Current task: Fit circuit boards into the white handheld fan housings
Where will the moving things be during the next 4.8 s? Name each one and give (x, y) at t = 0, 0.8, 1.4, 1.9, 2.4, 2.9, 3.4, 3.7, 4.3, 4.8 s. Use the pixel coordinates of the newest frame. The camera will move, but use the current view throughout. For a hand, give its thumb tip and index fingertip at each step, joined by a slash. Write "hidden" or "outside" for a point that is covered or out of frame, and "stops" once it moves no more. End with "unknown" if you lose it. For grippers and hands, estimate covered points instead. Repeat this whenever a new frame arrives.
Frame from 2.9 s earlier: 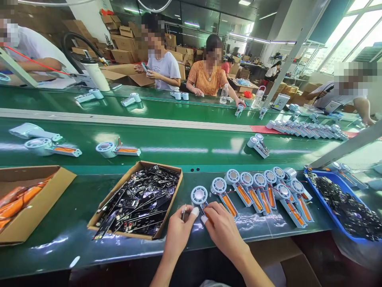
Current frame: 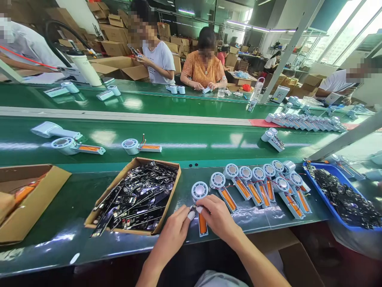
left hand: (191, 213)/(192, 225) (184, 214)/(191, 199) (183, 217)/(195, 214) (185, 213)/(190, 215) (182, 217)/(193, 218) (188, 213)/(187, 206) (187, 218)/(193, 208) (186, 217)/(194, 209) (188, 216)/(196, 212) (183, 218)/(192, 204)
right hand: (201, 206)/(193, 206) (208, 223)/(200, 208) (206, 221)/(191, 223) (204, 217)/(195, 221) (198, 216)/(192, 223) (197, 207)/(192, 208) (197, 207)/(196, 215) (198, 208)/(196, 215) (197, 209)/(191, 214) (201, 207)/(197, 209)

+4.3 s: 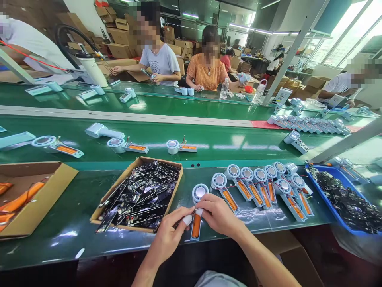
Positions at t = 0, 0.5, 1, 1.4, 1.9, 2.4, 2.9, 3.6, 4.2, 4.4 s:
narrow black circuit board: hidden hidden (189, 212) (185, 218) (184, 219) (182, 219) (194, 225) (214, 235) (213, 225) (218, 218)
left hand: (190, 216)/(197, 212) (184, 217)/(193, 204) (184, 218)/(193, 204) (188, 217)/(193, 210) (192, 219)/(195, 210) (188, 214)/(195, 208) (194, 213)/(201, 206) (201, 213)/(207, 209) (203, 222)/(196, 202) (199, 214)/(196, 202)
right hand: (198, 209)/(192, 213) (203, 206)/(199, 208) (200, 207)/(195, 204) (202, 210)/(195, 211) (203, 209)/(197, 216) (198, 207)/(195, 207) (198, 204)/(198, 215) (202, 223)/(202, 223) (205, 214)/(205, 212) (214, 222)/(206, 211)

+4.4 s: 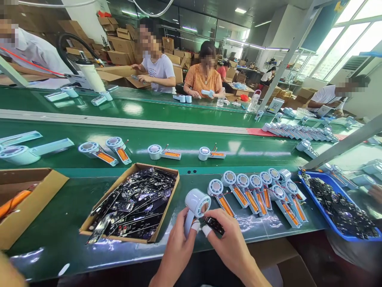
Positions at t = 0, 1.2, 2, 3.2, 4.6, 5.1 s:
pale blue-white handheld fan housing: (195, 210) (197, 211) (196, 208) (193, 204) (188, 194) (188, 194)
narrow black circuit board: (215, 226) (209, 237) (205, 223) (197, 217) (181, 202) (181, 202)
narrow black circuit board: hidden hidden hidden hidden (199, 225) (219, 224)
left hand: (196, 222)/(192, 209) (198, 216)/(197, 208) (197, 214)/(198, 209) unknown
right hand: (211, 230)/(203, 219) (206, 245)/(206, 250) (203, 230)/(202, 221) (195, 232)/(195, 202) (225, 203)/(219, 200) (220, 202)/(212, 202)

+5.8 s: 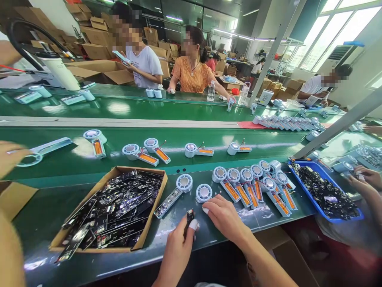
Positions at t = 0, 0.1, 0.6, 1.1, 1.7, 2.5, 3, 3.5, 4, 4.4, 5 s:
pale blue-white handheld fan housing: (206, 201) (205, 201) (204, 203) (203, 206) (203, 211) (203, 212) stops
narrow black circuit board: (189, 222) (191, 219) (191, 215) (189, 222) (192, 216) (184, 221) (186, 218) (187, 216) (187, 215) (188, 216) (181, 223)
left hand: (195, 222)/(197, 218) (199, 217)/(200, 218) (199, 214)/(198, 225) (192, 222)/(194, 232) (190, 221)/(193, 231) (183, 224)/(187, 216) (182, 225)/(189, 213) (190, 218)/(194, 223) (191, 217)/(192, 228) (187, 219)/(188, 207) (186, 221)/(193, 213)
right hand: (208, 209)/(200, 212) (207, 209)/(200, 212) (205, 214)/(197, 217) (199, 214)/(195, 220) (199, 214)/(192, 217) (216, 201)/(206, 200) (204, 211)/(194, 216) (199, 220)/(191, 219) (198, 219)/(190, 222) (200, 211)/(193, 214) (199, 209)/(192, 210)

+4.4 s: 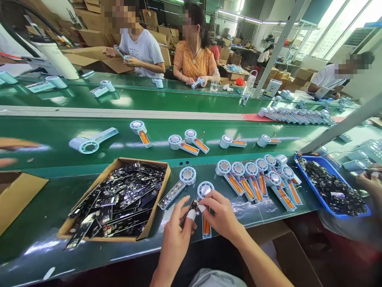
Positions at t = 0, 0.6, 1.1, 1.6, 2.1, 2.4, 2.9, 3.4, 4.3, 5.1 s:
narrow black circuit board: (192, 208) (185, 215) (187, 212) hidden hidden hidden (187, 212) hidden hidden (218, 206)
left hand: (191, 211)/(191, 199) (189, 213)/(196, 205) (191, 211)/(196, 201) (188, 216)/(201, 204) (187, 216)/(201, 205) (185, 218)/(201, 209) (188, 213)/(191, 199) (191, 216)/(196, 203) (198, 215)/(205, 204) (199, 207)/(204, 201)
right hand: (203, 204)/(197, 206) (203, 202)/(195, 203) (207, 209)/(199, 199) (205, 204)/(201, 205) (207, 203)/(203, 204) (205, 202)/(203, 199) (203, 204)/(194, 204) (202, 204)/(195, 206) (203, 204)/(198, 208) (212, 210)/(211, 199)

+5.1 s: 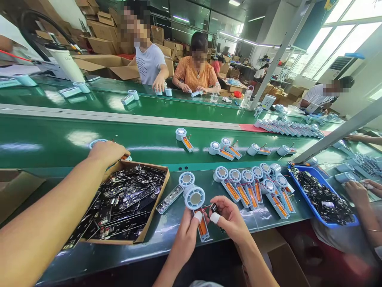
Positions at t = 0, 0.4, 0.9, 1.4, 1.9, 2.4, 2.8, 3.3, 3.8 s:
pale blue-white handheld fan housing: (177, 191) (177, 191) (177, 191) (177, 191) (177, 191) (177, 191) (177, 191) (181, 188) (185, 189)
pale blue-white handheld fan housing: (197, 208) (194, 204) (198, 207) (194, 206) (196, 206) (197, 206) (198, 199) (211, 195) (202, 187)
narrow black circuit board: (215, 210) (208, 210) (208, 225) (205, 220) (206, 222) (207, 215) (201, 216) (212, 203) (202, 192)
left hand: (197, 212)/(201, 206) (192, 211)/(194, 203) (192, 211)/(198, 204) (193, 211)/(196, 206) (195, 206)/(198, 203) (195, 205)/(198, 199) (197, 204)/(192, 195) (189, 201)/(191, 197) (185, 193)/(193, 197)
right hand: (209, 214)/(209, 203) (212, 214)/(208, 217) (204, 214)/(210, 237) (203, 226)/(202, 215) (210, 229)/(207, 210) (212, 225)/(209, 204) (205, 225)/(200, 199) (214, 219)/(215, 194) (192, 211)/(201, 189)

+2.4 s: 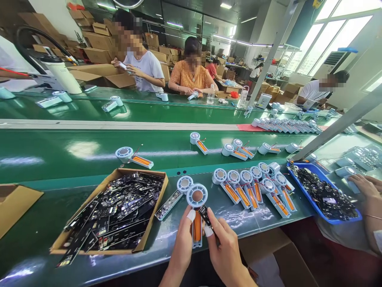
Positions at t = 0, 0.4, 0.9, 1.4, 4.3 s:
pale blue-white handheld fan housing: (175, 196) (175, 196) (180, 193) (184, 193) (205, 142)
pale blue-white handheld fan housing: (196, 210) (197, 203) (210, 198) (201, 190) (213, 140)
narrow black circuit board: (169, 205) (169, 205) (168, 204) hidden (208, 146)
narrow black circuit board: (207, 218) (202, 219) (212, 206) (202, 195) (215, 146)
pale blue fan housing with orange battery: (233, 152) (233, 152) (233, 152) (233, 152) (207, 197)
pale blue fan housing with orange battery: (242, 148) (242, 148) (242, 148) (242, 148) (228, 199)
pale blue fan housing with orange battery: (198, 142) (198, 142) (198, 142) (198, 142) (199, 213)
pale blue fan housing with orange battery: (133, 157) (133, 157) (133, 157) (133, 157) (172, 154)
left hand: (194, 210)/(198, 203) (196, 208)/(192, 199) (188, 205)/(190, 201) (184, 197)/(192, 201) (184, 159)/(179, 156)
right hand: (212, 229)/(207, 207) (206, 229)/(199, 202) (215, 222)/(214, 197) (192, 216)/(200, 192) (204, 223)/(205, 201)

